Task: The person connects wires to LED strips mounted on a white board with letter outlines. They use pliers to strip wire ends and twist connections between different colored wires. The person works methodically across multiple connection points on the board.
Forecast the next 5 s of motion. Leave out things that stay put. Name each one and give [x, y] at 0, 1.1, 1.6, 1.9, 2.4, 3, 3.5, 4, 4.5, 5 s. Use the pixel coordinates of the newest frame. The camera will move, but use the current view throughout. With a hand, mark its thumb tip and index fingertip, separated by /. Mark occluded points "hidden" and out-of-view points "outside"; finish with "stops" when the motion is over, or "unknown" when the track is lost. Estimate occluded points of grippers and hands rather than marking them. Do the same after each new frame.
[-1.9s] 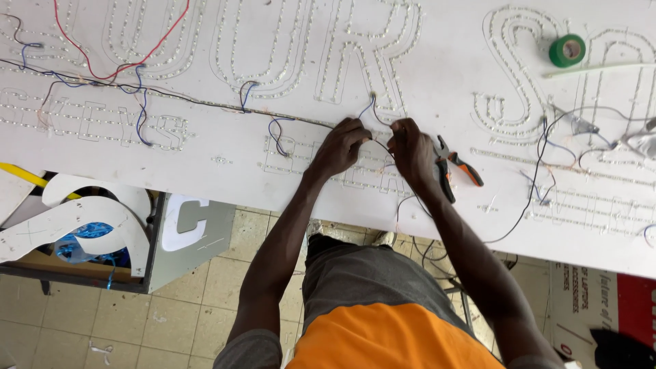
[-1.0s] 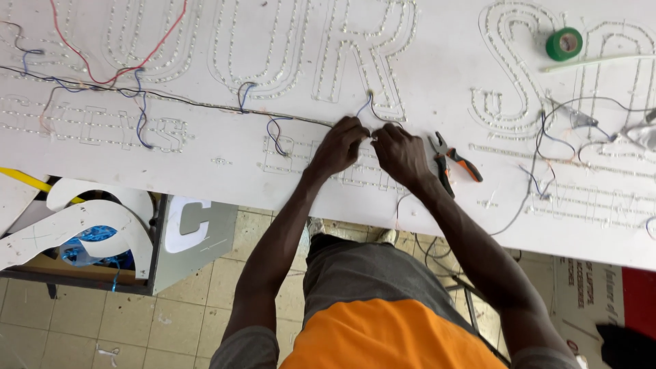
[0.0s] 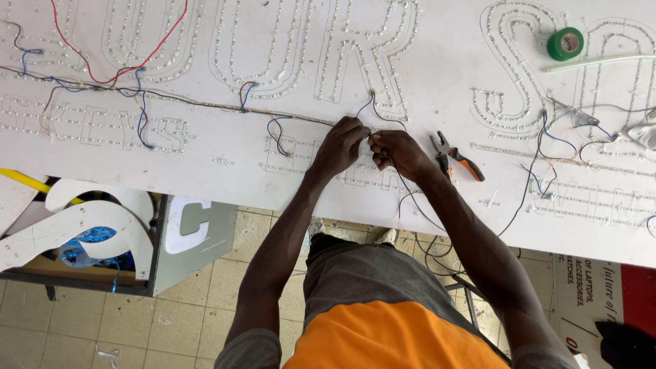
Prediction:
orange and black pliers: [451, 158] [451, 158] [451, 158] [451, 158] [451, 158] [451, 158] [449, 156] [481, 157] [411, 177] [410, 166]
long black wire: [371, 136] [371, 135] [371, 137] [372, 137] [383, 144] [389, 141] [411, 164] [401, 160] [407, 142] [406, 143]
left hand: [364, 133]/[371, 137] [364, 135]/[370, 138] [364, 135]/[371, 137] [363, 136]/[371, 141] [366, 139]/[372, 143] [365, 136]/[377, 129] [400, 178]/[405, 170] [383, 159]/[396, 156] [397, 142]/[402, 142] [400, 144]/[405, 141]
right hand: [375, 137]/[369, 144] [376, 138]/[374, 138] [375, 144]/[374, 135] [378, 139]/[376, 143] [396, 148]/[396, 158] [446, 185]/[450, 176] [437, 176]/[456, 142] [480, 165]/[468, 151] [402, 189]/[401, 167] [401, 172]/[401, 157]

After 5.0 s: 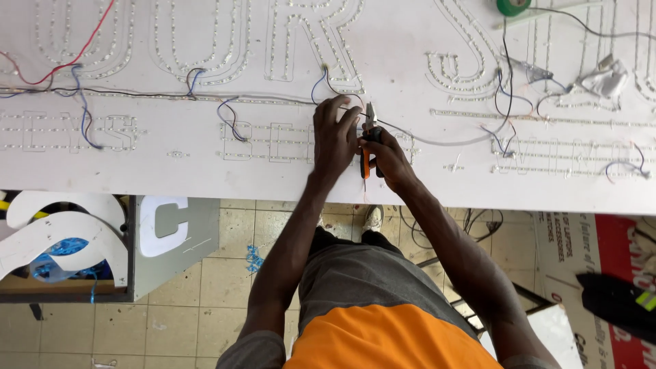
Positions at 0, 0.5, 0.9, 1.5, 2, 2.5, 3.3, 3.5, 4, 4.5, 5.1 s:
orange and black pliers: [370, 137] [378, 140] [380, 135] [374, 117] [383, 122] [399, 121] [452, 141] stops
long black wire: [361, 114] [365, 119] [372, 115] [372, 106] [370, 105] [378, 106] [356, 99] [356, 107] [365, 110] [373, 113] [376, 114]
short blue wire: hidden hidden hidden hidden hidden hidden [356, 136] [363, 140] [380, 142] stops
left hand: [355, 115]/[360, 111] [354, 113]/[360, 112] [356, 111]/[363, 105] [353, 103]/[350, 101] [331, 99]/[337, 91] [376, 113]/[375, 103] [360, 100]/[361, 102] [364, 108]/[365, 106] [361, 121]/[364, 116] [371, 125]/[370, 104] [379, 121]/[377, 113]
right hand: [363, 145]/[362, 131] [368, 150]/[364, 144] [367, 142]/[366, 130] [371, 134]/[372, 115] [367, 141]/[371, 115] [374, 140]/[372, 117] [358, 142]/[354, 136] [363, 140]/[363, 137] [370, 118]/[369, 119] [378, 107]/[372, 104] [380, 108]/[377, 105]

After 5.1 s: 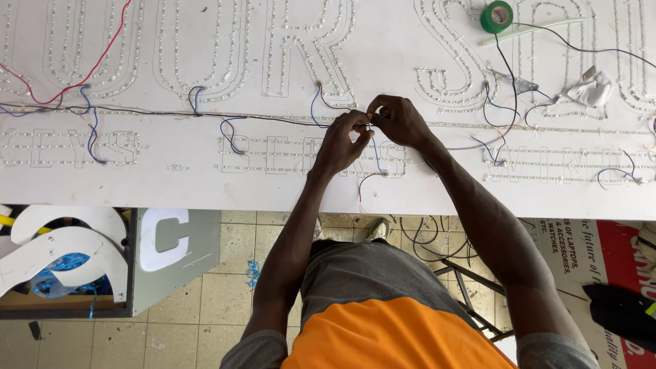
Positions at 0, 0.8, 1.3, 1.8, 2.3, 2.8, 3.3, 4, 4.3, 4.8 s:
long black wire: [369, 125] [367, 132] [362, 133] [368, 125] [373, 128] [374, 124] [374, 125] [374, 129] [370, 134] [366, 139]
left hand: [372, 132]/[369, 124] [360, 133]/[365, 137] [363, 132]/[365, 138] [353, 131]/[365, 110] [372, 134]/[375, 131] [245, 131]/[257, 133] [380, 135]/[376, 123] [373, 135]/[375, 136] [367, 134]/[368, 138] [361, 138]/[366, 137]
right hand: [373, 119]/[370, 117] [388, 129]/[384, 130] [369, 138]/[368, 140] [375, 116]/[376, 125] [377, 121]/[375, 126] [381, 118]/[377, 124] [381, 117]/[375, 124] [385, 134]/[386, 109] [381, 135]/[379, 123] [376, 139]/[371, 140]

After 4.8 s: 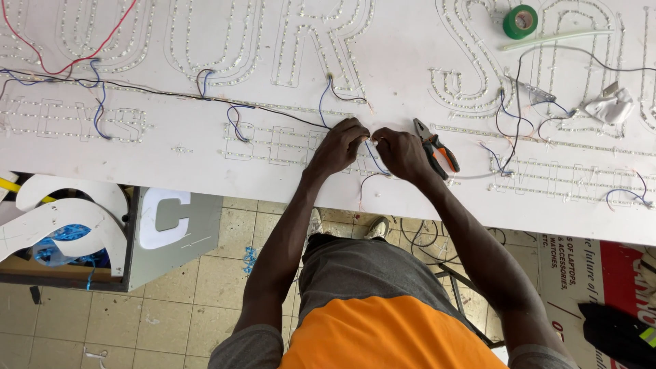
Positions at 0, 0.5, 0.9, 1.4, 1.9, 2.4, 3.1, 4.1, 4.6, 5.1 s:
right hand: [381, 138]/[375, 139] [373, 139]/[374, 137] [397, 114]/[392, 124] [370, 138]/[373, 140] [374, 137]/[377, 143] [372, 139]/[371, 137] [371, 132]/[373, 138] [373, 142]/[369, 145] [373, 135]/[375, 142] [373, 137]/[370, 137]

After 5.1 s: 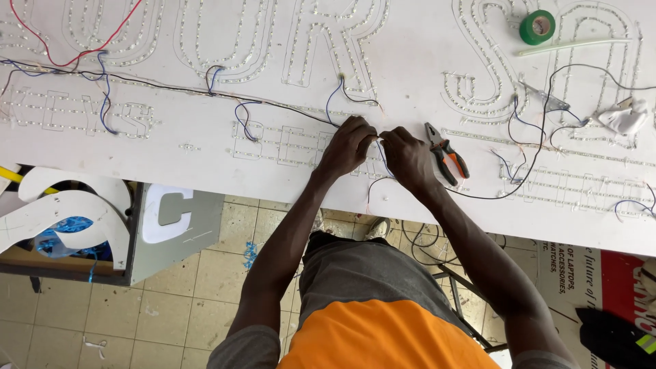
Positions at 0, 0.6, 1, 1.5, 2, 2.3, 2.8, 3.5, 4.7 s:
orange and black pliers: [444, 152] [444, 152] [444, 152] [444, 152] [444, 152] [444, 152] [451, 146] [574, 190] [579, 158]
long black wire: [378, 136] [381, 141] [380, 141] [378, 142] [383, 144] [379, 141] [388, 144] [434, 185] [438, 127]
left hand: [377, 135]/[379, 136] [377, 139]/[379, 143] [375, 138]/[378, 142] [374, 142]/[373, 146] [377, 143]/[382, 145] [378, 141]/[373, 136] [387, 141]/[387, 147] [441, 176]/[431, 172] [395, 121]/[410, 119]
right hand: [385, 139]/[382, 138] [391, 146]/[388, 140] [386, 145]/[388, 150] [384, 142]/[384, 152] [388, 144]/[384, 152] [416, 148]/[414, 158] [434, 165]/[461, 138] [562, 197]/[559, 175] [570, 164]/[579, 151]

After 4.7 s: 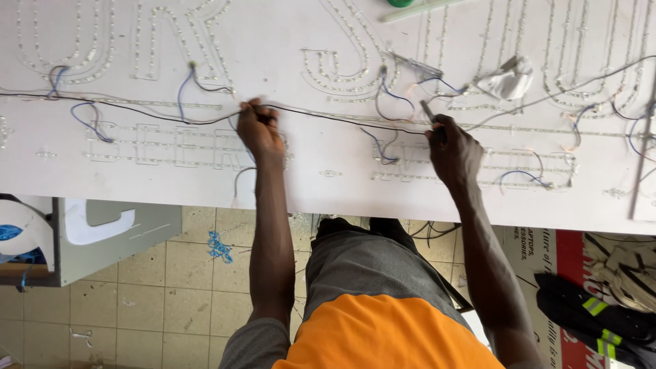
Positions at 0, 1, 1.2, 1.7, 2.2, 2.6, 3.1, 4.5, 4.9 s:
orange and black pliers: [437, 127] [449, 119] [456, 123] [456, 117] [461, 117] [462, 117] [460, 119] [456, 113] [456, 113]
long black wire: [282, 108] [324, 133] [321, 121] [320, 110] [317, 115] [319, 117] [365, 129] [368, 137] [378, 136]
short blue wire: [397, 96] [397, 96] [397, 96] [397, 96] [397, 96] [397, 96] [386, 100] [384, 104] [381, 99]
left hand: [243, 105]/[257, 101] [315, 124]/[280, 121] [338, 138]/[336, 132] [344, 124]/[351, 122] [235, 90]/[245, 83] [253, 72]/[259, 55] [403, 131]/[396, 134] [390, 138]/[389, 139] [373, 139]/[372, 133]
right hand: [428, 135]/[435, 120] [437, 127]/[448, 113] [442, 127]/[454, 115] [439, 125]/[453, 113] [444, 124]/[455, 114] [446, 125]/[456, 119] [442, 125]/[457, 115] [408, 136]/[410, 120] [406, 138]/[411, 139]

